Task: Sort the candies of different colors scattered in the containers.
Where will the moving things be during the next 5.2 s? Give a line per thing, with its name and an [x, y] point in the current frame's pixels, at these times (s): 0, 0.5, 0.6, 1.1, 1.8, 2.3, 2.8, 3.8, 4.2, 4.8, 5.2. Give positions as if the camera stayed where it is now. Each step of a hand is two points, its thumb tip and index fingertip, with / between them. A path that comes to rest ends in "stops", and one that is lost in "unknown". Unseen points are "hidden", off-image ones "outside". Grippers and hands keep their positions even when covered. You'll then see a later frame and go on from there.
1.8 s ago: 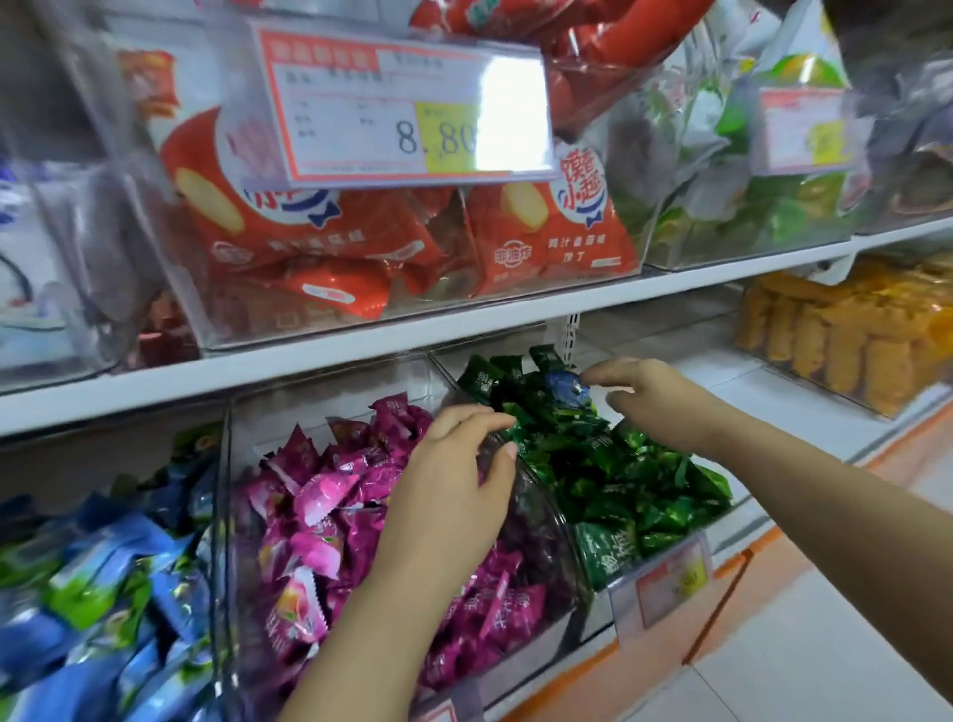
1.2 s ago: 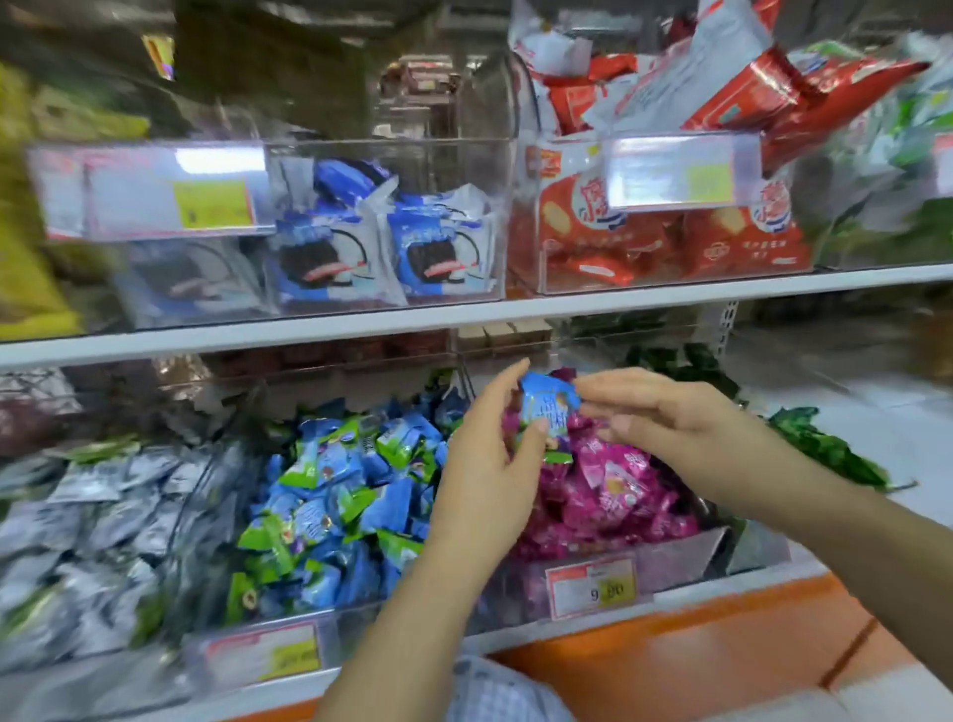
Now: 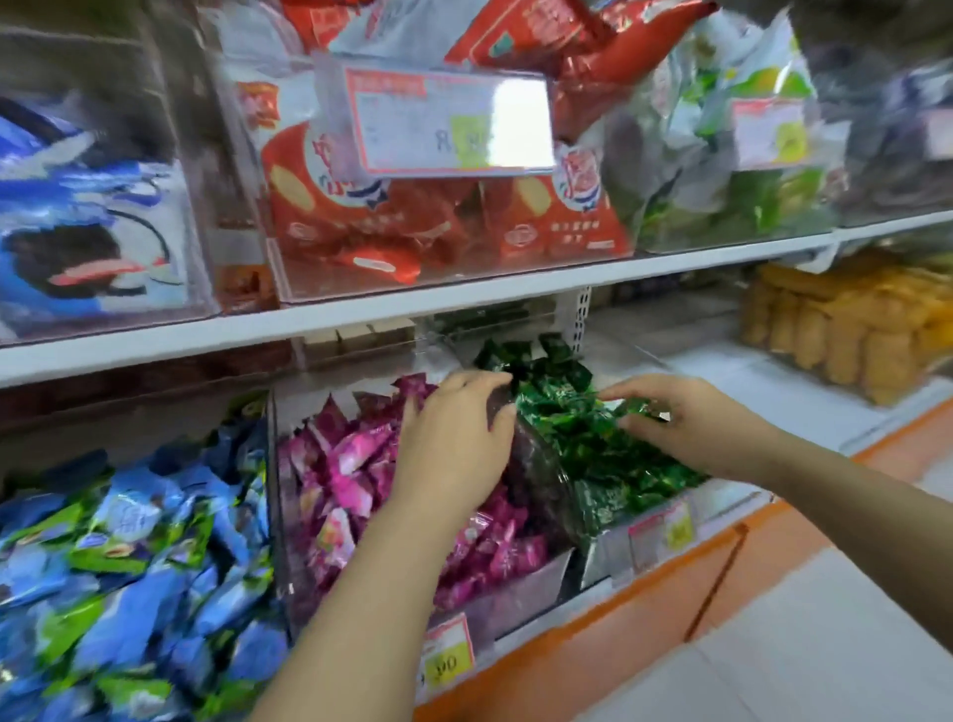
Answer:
pink wrapped candy: hidden hidden hidden hidden hidden [578, 363] [578, 363] [605, 397] [481, 380] hidden hidden
left hand: [513, 397]/[514, 367] [523, 389]/[534, 400] [521, 390]/[535, 400] [522, 392]/[535, 401] [518, 392]/[532, 398] [519, 393]/[532, 402] [520, 394]/[535, 397] [474, 363]/[489, 362] [438, 356]/[451, 341] [511, 396]/[522, 381] [509, 395]/[524, 384]
right hand: [613, 417]/[587, 394] [496, 380]/[483, 335] [489, 389]/[474, 347] [560, 406]/[549, 408] [513, 440]/[483, 399] [592, 380]/[579, 367] [602, 380]/[605, 375] [616, 399]/[600, 403] [506, 375]/[494, 367] [491, 407]/[478, 376] [534, 417]/[534, 425]

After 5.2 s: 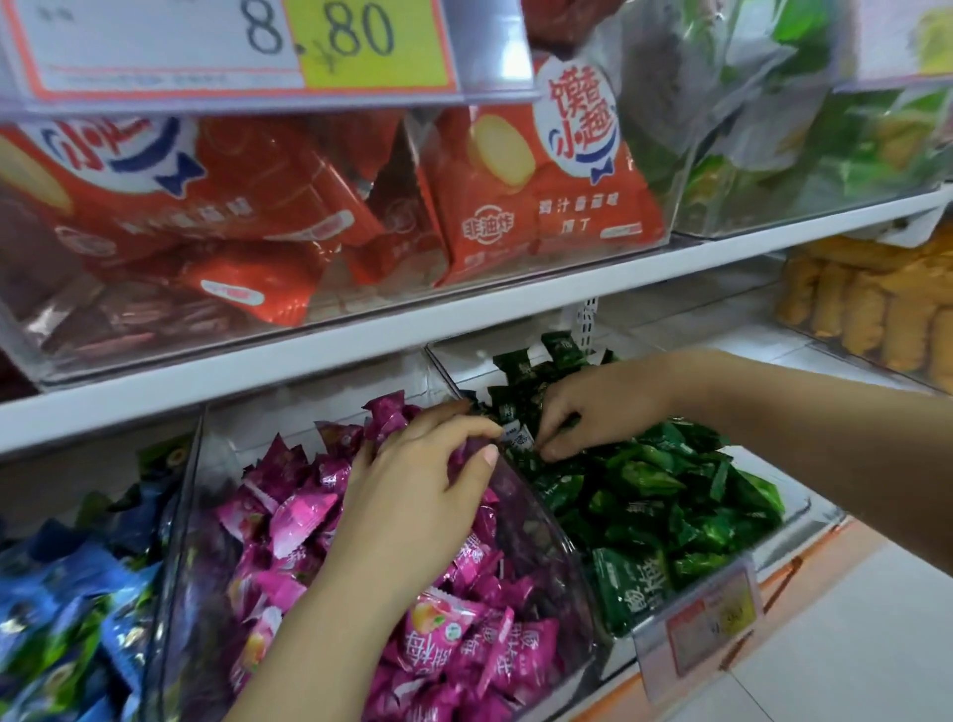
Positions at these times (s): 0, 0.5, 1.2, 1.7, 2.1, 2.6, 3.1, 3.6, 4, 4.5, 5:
white and green wrapped candy: [517, 436] [517, 436] [506, 415] [571, 443] hidden hidden hidden hidden hidden hidden hidden
left hand: [494, 439]/[514, 420] [498, 439]/[520, 422] [497, 436]/[515, 417] [493, 443]/[483, 365] outside/[219, 650] unknown
right hand: [532, 452]/[534, 457] [521, 397]/[509, 393] [504, 408]/[505, 401] [570, 392]/[586, 389] outside outside/[155, 606] outside/[145, 592] outside/[93, 622] [361, 596]/[360, 540] [553, 407]/[536, 384] [463, 399]/[461, 419]

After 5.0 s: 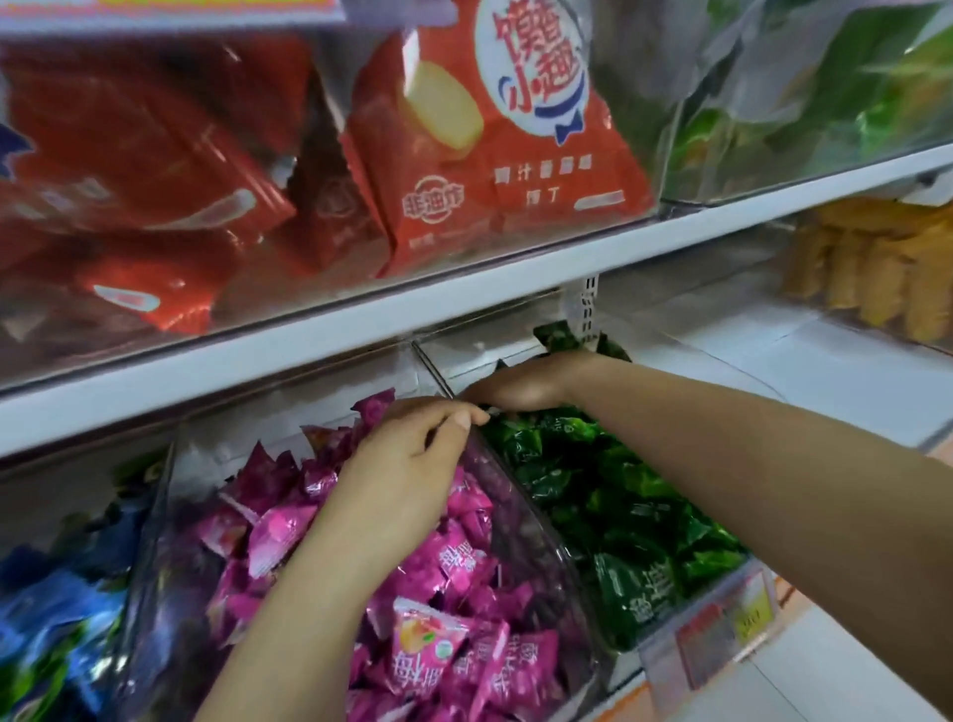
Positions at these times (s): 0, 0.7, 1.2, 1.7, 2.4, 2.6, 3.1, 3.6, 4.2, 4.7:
blue and green wrapped candy: hidden hidden hidden hidden hidden [501, 360] [412, 511] outside outside hidden
left hand: [467, 405]/[500, 411] [466, 395]/[503, 413] [464, 398]/[500, 416] [458, 392]/[498, 412] [462, 393]/[500, 414] [473, 398]/[504, 405] [397, 564]/[378, 443] outside outside [414, 484]/[423, 438]
right hand: [453, 397]/[454, 417] [522, 466]/[515, 456] [585, 398]/[636, 384] [478, 428]/[468, 404] [488, 400]/[495, 401] [509, 359]/[514, 362] [431, 521]/[457, 541] outside/[74, 664] outside/[48, 668] [539, 450]/[518, 428]

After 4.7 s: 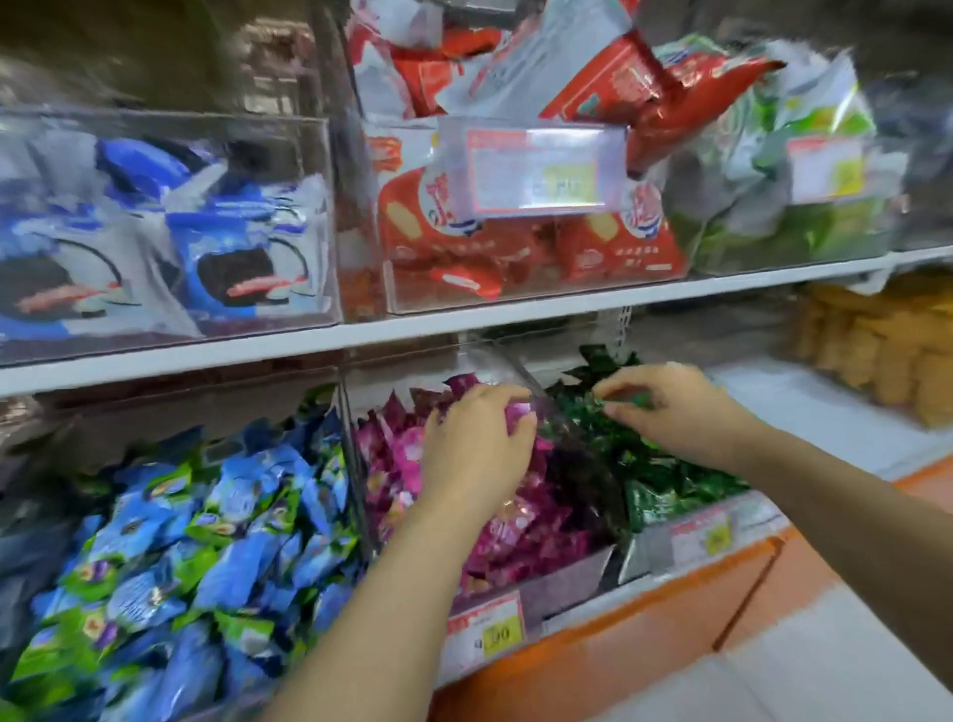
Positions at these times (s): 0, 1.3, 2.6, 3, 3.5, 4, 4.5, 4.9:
white and green wrapped candy: hidden hidden [564, 375] [578, 380] [246, 497] hidden hidden hidden
left hand: [531, 408]/[531, 388] [544, 388]/[567, 382] [552, 392]/[578, 381] [589, 386]/[582, 332] [278, 513]/[277, 438] outside outside [281, 458]/[297, 415]
right hand: [602, 403]/[587, 393] [560, 380]/[557, 387] [566, 362]/[561, 360] [582, 377]/[574, 377] [384, 488]/[368, 486] [295, 541]/[308, 479] [295, 557]/[303, 495] [414, 477]/[406, 445]

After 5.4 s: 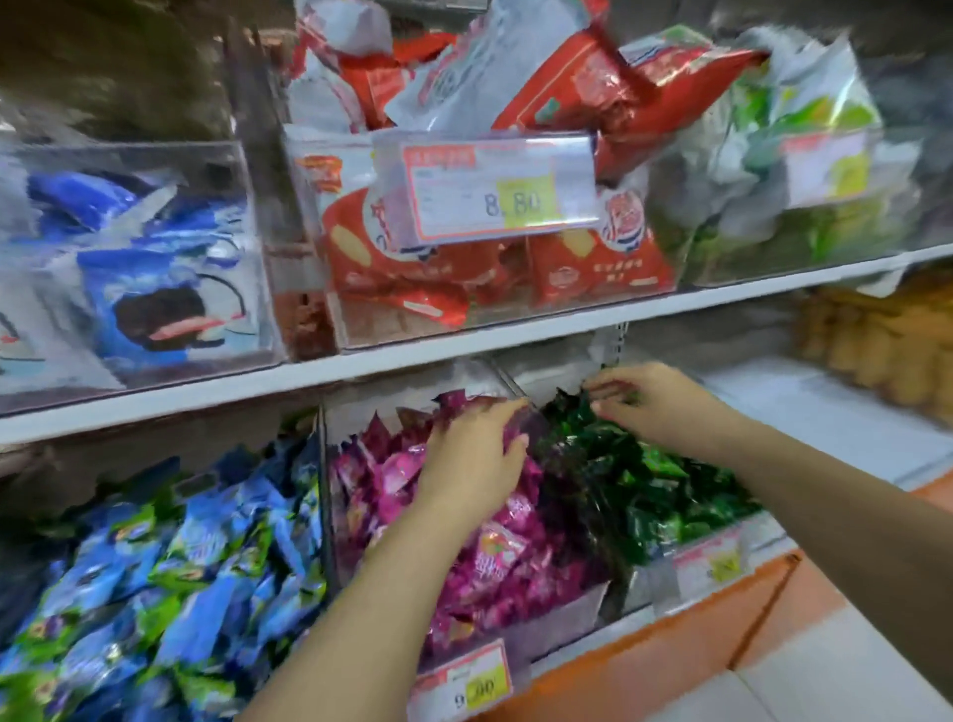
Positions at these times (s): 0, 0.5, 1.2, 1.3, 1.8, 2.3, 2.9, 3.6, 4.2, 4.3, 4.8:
pink wrapped candy: hidden hidden hidden hidden [526, 417] [565, 390] hidden hidden hidden hidden hidden
left hand: [524, 431]/[530, 390] [506, 404]/[532, 383] [509, 416]/[543, 389] [503, 415]/[542, 389] [497, 415]/[540, 392] [563, 392]/[551, 340] [472, 418]/[481, 380] [511, 419]/[557, 407] [515, 414]/[562, 411] [524, 401]/[563, 409] [604, 446]/[616, 436]
right hand: [591, 405]/[580, 392] [519, 377]/[519, 387] [516, 421]/[518, 432] [520, 429]/[521, 433] [523, 416]/[523, 412] [559, 380]/[572, 388] [593, 448]/[568, 433] [573, 423]/[551, 398] [609, 455]/[593, 440] [629, 459]/[614, 449] [653, 482]/[639, 452]

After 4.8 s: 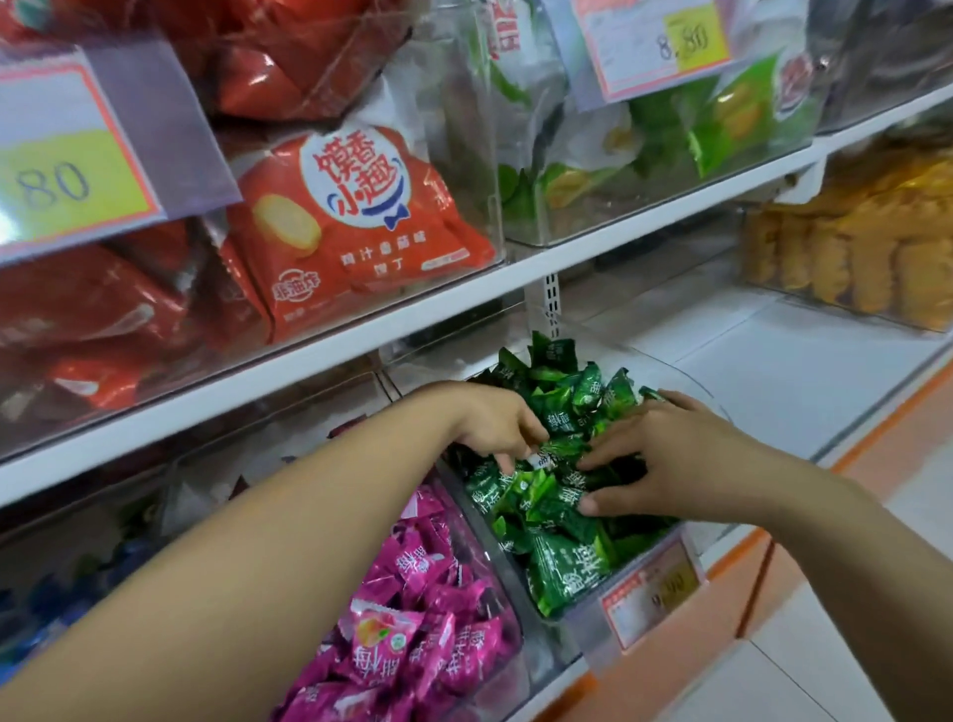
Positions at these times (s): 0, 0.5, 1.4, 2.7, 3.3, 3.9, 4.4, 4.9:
white and green wrapped candy: [539, 463] [545, 459] [377, 446] hidden hidden hidden hidden hidden
left hand: [528, 454]/[546, 433] [546, 460]/[550, 442] [351, 450]/[370, 442] outside outside [406, 479]/[440, 456] [580, 464]/[596, 441] [504, 428]/[511, 430]
right hand: [569, 502]/[560, 458] [571, 506]/[560, 459] [532, 518]/[512, 477] outside outside [598, 496]/[586, 467] [626, 449]/[633, 404] [613, 444]/[621, 411]

